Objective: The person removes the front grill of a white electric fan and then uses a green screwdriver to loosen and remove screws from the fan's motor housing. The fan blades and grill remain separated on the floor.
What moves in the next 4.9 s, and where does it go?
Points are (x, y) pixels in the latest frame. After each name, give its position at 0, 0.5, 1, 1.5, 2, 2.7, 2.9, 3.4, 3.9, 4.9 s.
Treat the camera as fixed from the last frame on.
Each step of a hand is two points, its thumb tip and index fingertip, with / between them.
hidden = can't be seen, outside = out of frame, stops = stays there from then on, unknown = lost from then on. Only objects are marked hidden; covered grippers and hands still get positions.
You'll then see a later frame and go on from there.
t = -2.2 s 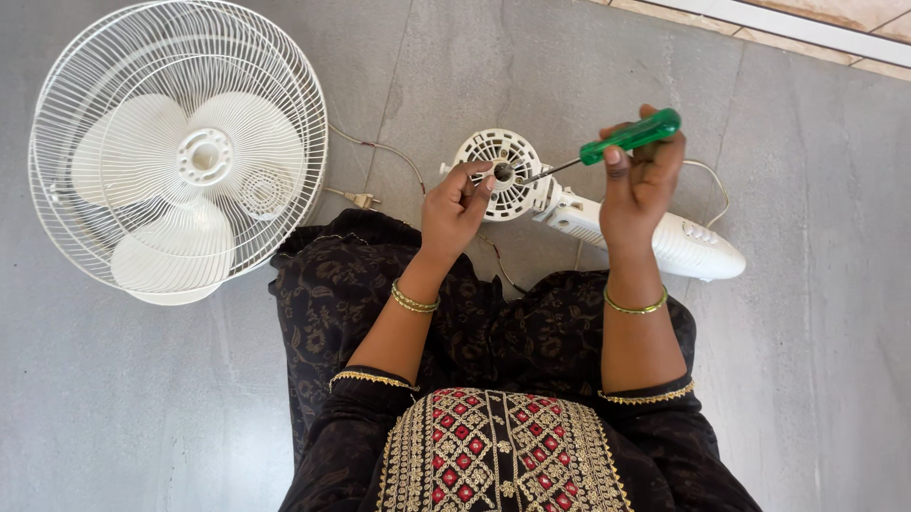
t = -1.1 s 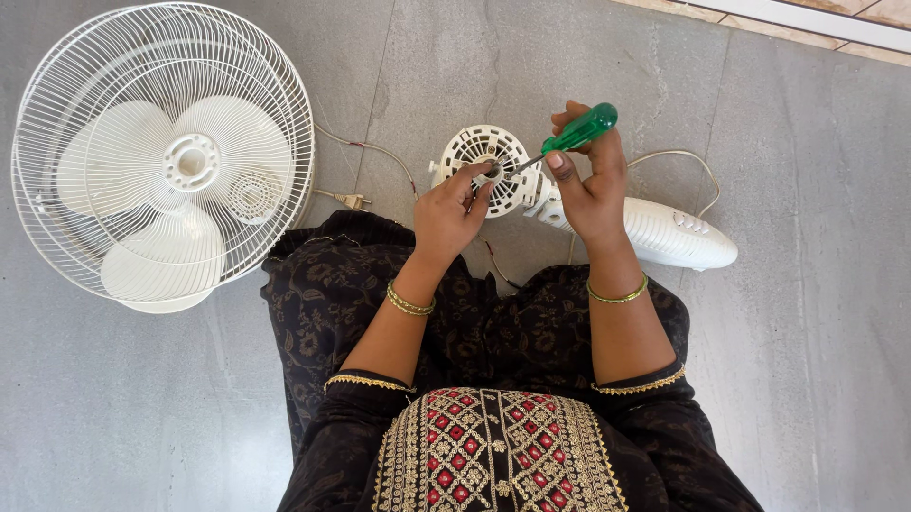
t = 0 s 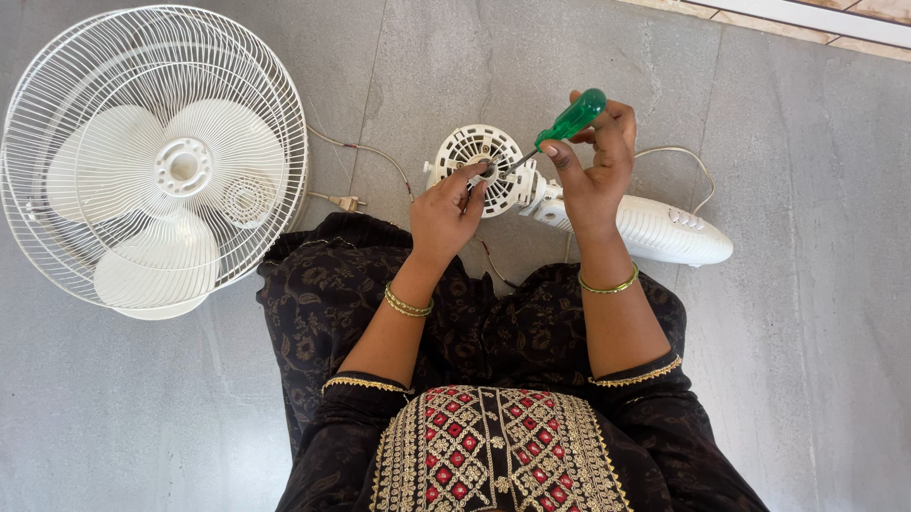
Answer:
green-handled screwdriver: (559, 132) (552, 135) (559, 132) (557, 132) (504, 249) (551, 217) (536, 144) (488, 186) (516, 194) (423, 174)
small metal screw: (504, 172) (504, 172) (505, 172) (504, 173) (478, 183) (439, 198) (427, 203) (489, 222) hidden hidden
left hand: (487, 184)/(484, 166) (485, 183)/(483, 166) (484, 183)/(482, 168) (486, 184)/(484, 168) (518, 216)/(496, 172) (435, 166)/(456, 142) (390, 152)/(429, 126) (441, 172)/(505, 141) (468, 174)/(530, 150) (373, 173)/(415, 137)
right hand: (537, 144)/(569, 103) (556, 140)/(580, 85) (561, 136)/(592, 87) (554, 139)/(581, 97) (548, 211)/(512, 148) (583, 227)/(549, 196) (550, 144)/(552, 135) (498, 207)/(498, 187) (514, 244)/(518, 232) (689, 278)/(692, 274)

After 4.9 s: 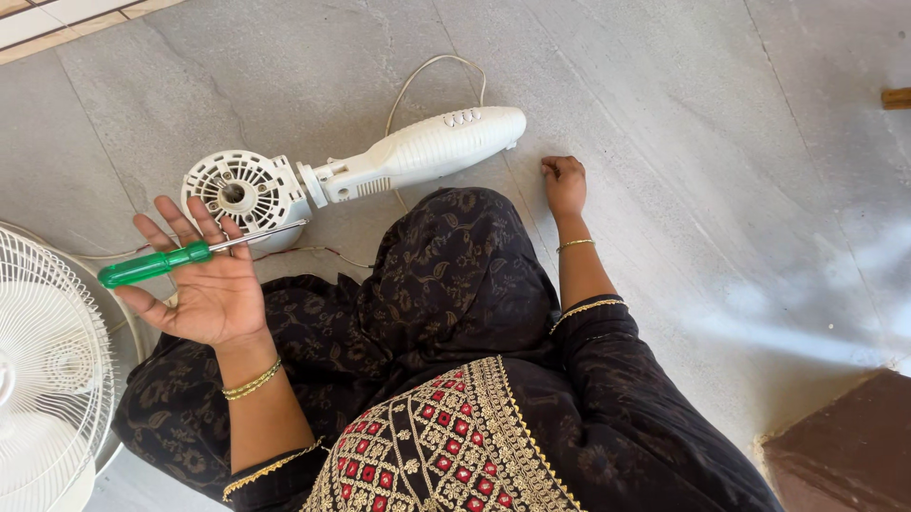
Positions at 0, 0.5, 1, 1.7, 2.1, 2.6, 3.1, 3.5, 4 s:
green-handled screwdriver: (185, 255) (189, 251) (302, 225) (236, 131) (281, 117) (274, 142) (272, 146) (256, 163) (238, 160)
left hand: (122, 293)/(146, 228) (118, 287)/(138, 215) (244, 212)/(286, 166) (242, 220)/(197, 186) (300, 201)/(224, 179) (307, 201)/(239, 177) stops
right hand: (543, 165)/(544, 160) (559, 121)/(560, 116) (291, 212)/(269, 175) (241, 108)/(237, 56) (300, 103)/(293, 45) (285, 129)/(266, 82) (280, 133)/(259, 89) (262, 154)/(264, 118) (257, 177)/(240, 120)

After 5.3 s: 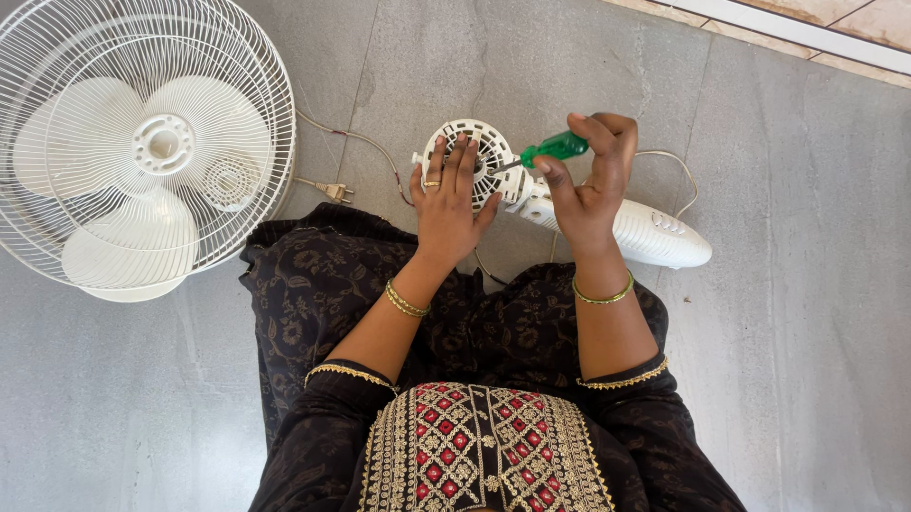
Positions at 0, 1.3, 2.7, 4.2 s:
green-handled screwdriver: (541, 152) (479, 256) (500, 185) (551, 152)
left hand: (497, 195)/(470, 144) (477, 275)/(459, 258) (501, 210)/(487, 181) (505, 194)/(453, 130)
right hand: (532, 160)/(573, 115) (588, 149)/(579, 143) (505, 191)/(512, 150) (548, 154)/(582, 116)

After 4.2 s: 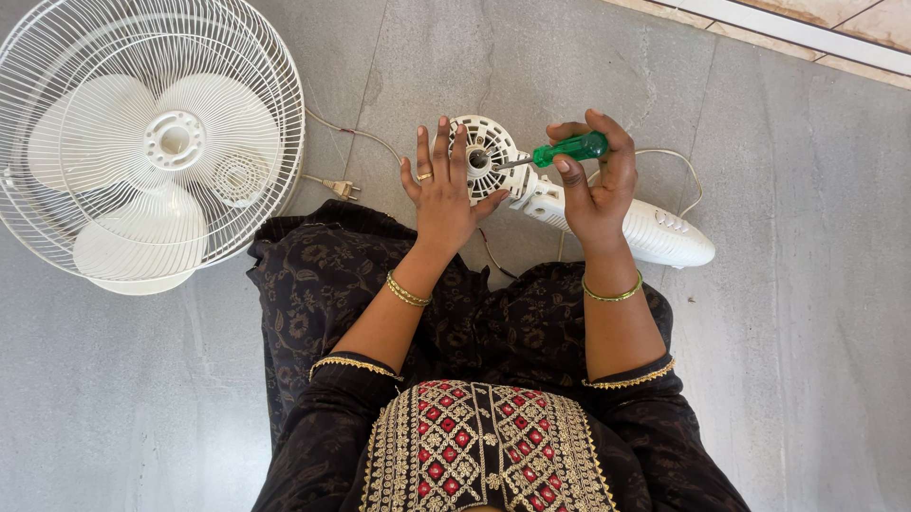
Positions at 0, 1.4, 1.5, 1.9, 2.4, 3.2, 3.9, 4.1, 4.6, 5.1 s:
green-handled screwdriver: (555, 152) (534, 136) (543, 132) (531, 141) (548, 138) (539, 163) (557, 150) (556, 148) (542, 151) (544, 150)
right hand: (553, 155)/(587, 116) (536, 143)/(556, 91) (521, 148)/(558, 91) (528, 153)/(560, 87) (543, 135)/(571, 100) (549, 173)/(548, 142) (580, 159)/(588, 110) (556, 158)/(586, 109) (539, 161)/(569, 114) (558, 157)/(575, 106)

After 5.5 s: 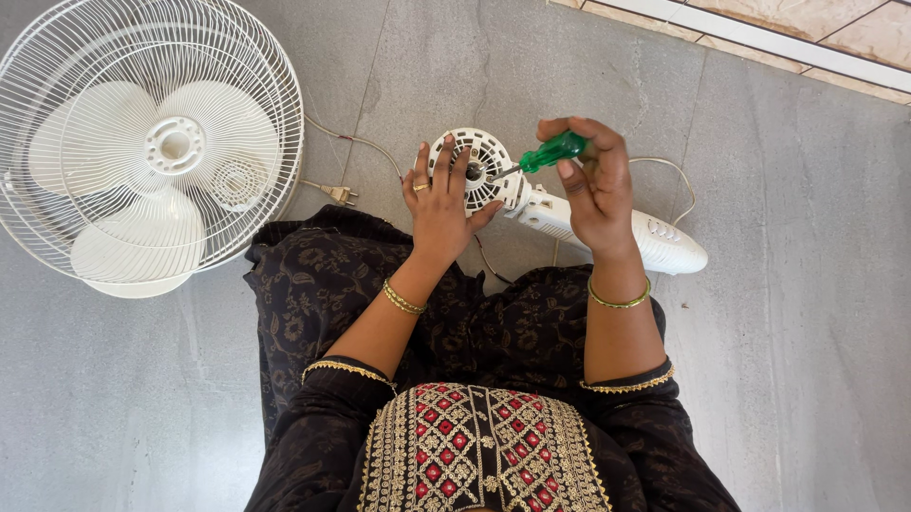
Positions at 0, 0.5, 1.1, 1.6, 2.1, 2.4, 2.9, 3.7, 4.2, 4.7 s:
green-handled screwdriver: (541, 156) (547, 150) (537, 156) (517, 153) (518, 162) (526, 159) (527, 160) (529, 152) (531, 153) (541, 153)
right hand: (554, 164)/(569, 124) (564, 145)/(576, 118) (550, 159)/(551, 125) (519, 149)/(520, 117) (528, 167)/(525, 136) (515, 156)/(537, 124) (517, 162)/(532, 121) (541, 152)/(547, 105) (542, 155)/(551, 111) (557, 155)/(571, 118)

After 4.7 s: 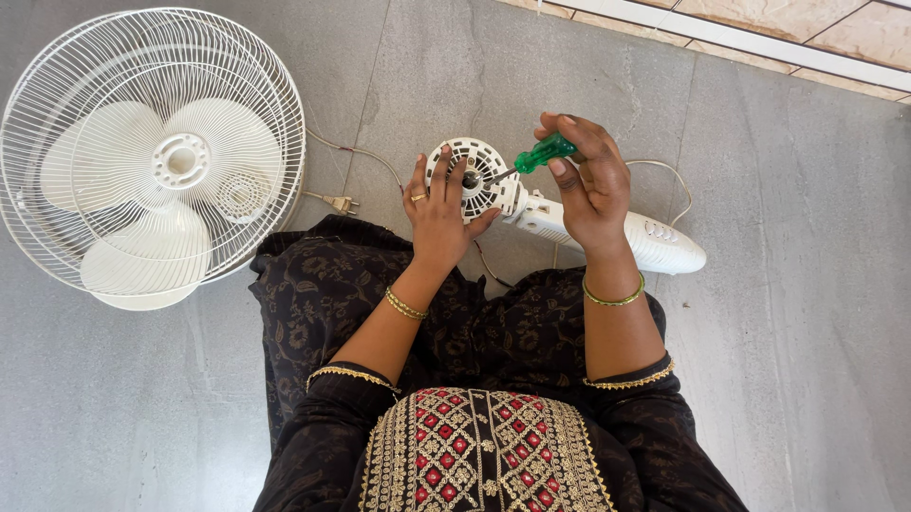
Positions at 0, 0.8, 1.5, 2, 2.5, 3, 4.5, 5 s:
green-handled screwdriver: (532, 158) (578, 154) (528, 165) (534, 163) (526, 174) (533, 171) (515, 143) (496, 158)
small metal screw: (485, 183) (489, 189) (427, 221) (434, 214) hidden hidden hidden hidden
left hand: (499, 213)/(461, 163) (465, 192)/(445, 146) (379, 173)/(444, 132) (376, 174)/(439, 135) (445, 214)/(436, 137) (440, 212)/(429, 135) (435, 157)/(442, 165) (434, 160)/(440, 170)
right hand: (549, 159)/(560, 122) (611, 155)/(645, 115) (572, 153)/(595, 115) (578, 155)/(600, 118) (567, 174)/(591, 138) (578, 169)/(603, 134) (532, 144)/(539, 112) (497, 166)/(517, 127)

